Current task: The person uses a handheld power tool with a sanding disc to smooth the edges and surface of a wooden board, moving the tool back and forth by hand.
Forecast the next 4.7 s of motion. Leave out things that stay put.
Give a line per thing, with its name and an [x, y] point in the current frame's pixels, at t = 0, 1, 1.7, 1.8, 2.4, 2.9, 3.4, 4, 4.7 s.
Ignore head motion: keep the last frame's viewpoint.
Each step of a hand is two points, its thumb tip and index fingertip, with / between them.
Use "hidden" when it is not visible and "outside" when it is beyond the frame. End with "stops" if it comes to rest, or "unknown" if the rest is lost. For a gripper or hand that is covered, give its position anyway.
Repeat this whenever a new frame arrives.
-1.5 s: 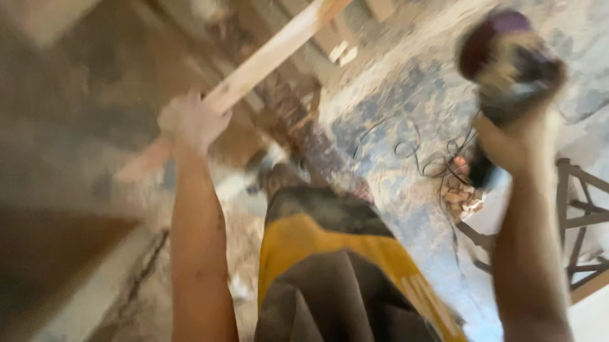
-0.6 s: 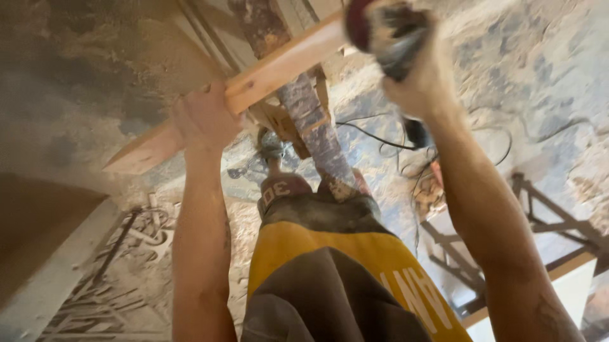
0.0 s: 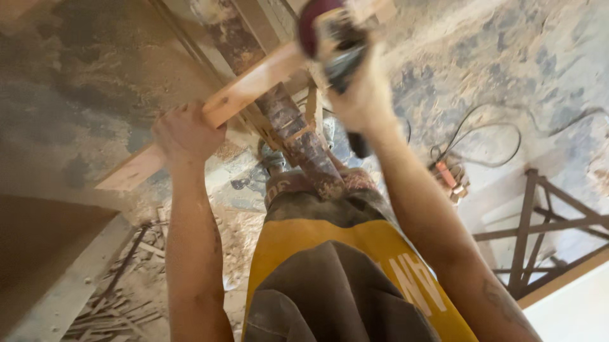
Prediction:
long wooden board: [257, 80] [272, 67] [267, 72] [274, 66] [289, 46] [287, 51] [311, 39] stops
angle grinder with sanding disc: [343, 62] [444, 11] [347, 67] [395, 45] outside [400, 29] outside outside outside
left hand: [220, 117]/[202, 108] [219, 116]/[202, 110] [220, 116]/[203, 111] [220, 117]/[202, 111] [201, 125]/[183, 127] [204, 123]/[188, 128] [209, 116]/[195, 127] [207, 118]/[196, 124] [207, 121]/[193, 121]
right hand: [339, 86]/[370, 31] [439, 22]/outside [348, 92]/[372, 34] [387, 70]/[419, 14] outside [393, 48]/outside outside outside outside

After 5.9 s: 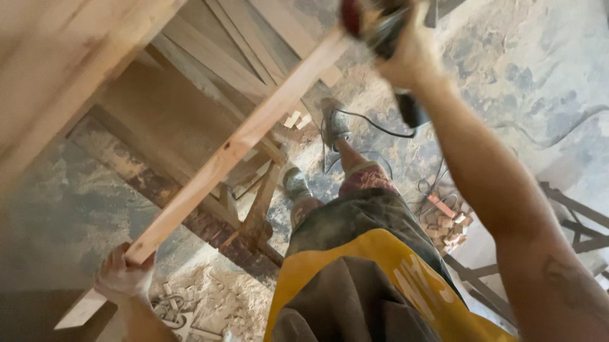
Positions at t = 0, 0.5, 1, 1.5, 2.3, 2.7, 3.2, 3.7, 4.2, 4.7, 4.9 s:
long wooden board: [238, 144] [244, 138] [249, 131] [285, 94] [318, 66] [322, 62] [328, 56] [355, 41] [360, 35] [347, 38] [348, 40]
angle grinder with sanding disc: [388, 33] [345, 87] [403, 49] outside outside outside outside outside outside outside outside
left hand: [148, 245]/[129, 249] [152, 247]/[130, 249] [153, 247]/[128, 248] [245, 168]/[216, 156] [278, 113]/[265, 112] [278, 112]/[266, 109] [277, 115]/[266, 108] [271, 110]/[257, 115] [267, 108]/[257, 118] [270, 111]/[256, 124] [276, 110]/[260, 129]
right hand: [384, 59]/outside [343, 94]/[368, 68] [401, 75]/[432, 17] [449, 14]/outside outside [427, 0]/outside outside outside outside [460, 5]/outside outside

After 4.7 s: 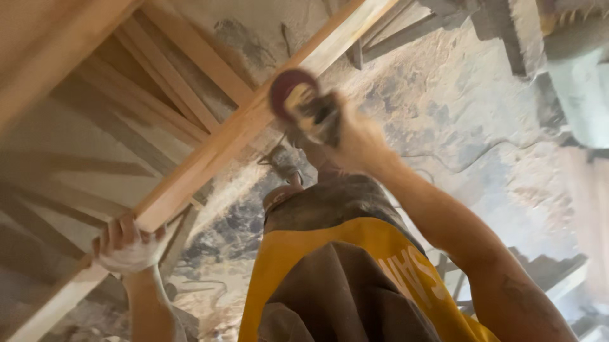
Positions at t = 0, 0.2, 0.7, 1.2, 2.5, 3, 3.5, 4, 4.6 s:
long wooden board: [243, 125] [240, 133] [263, 115] [263, 119] [328, 41] [334, 32] [320, 53] [332, 43] [335, 35]
angle grinder with sanding disc: [319, 116] [363, 89] [437, 27] [351, 102] [511, 96] [522, 8] [402, 42] outside outside
left hand: [151, 211]/[135, 225] [155, 215]/[137, 234] [155, 219]/[133, 229] [155, 219]/[135, 239] [307, 90]/[276, 64] [310, 86]/[282, 85] [307, 74]/[293, 71] [304, 90]/[290, 85] [297, 84]/[283, 84]
right hand: [324, 142]/[335, 95] [359, 110]/[381, 60] [422, 48]/outside [346, 122]/[372, 73] [504, 109]/[509, 79] [511, 33]/outside [414, 68]/outside [488, 1]/outside outside

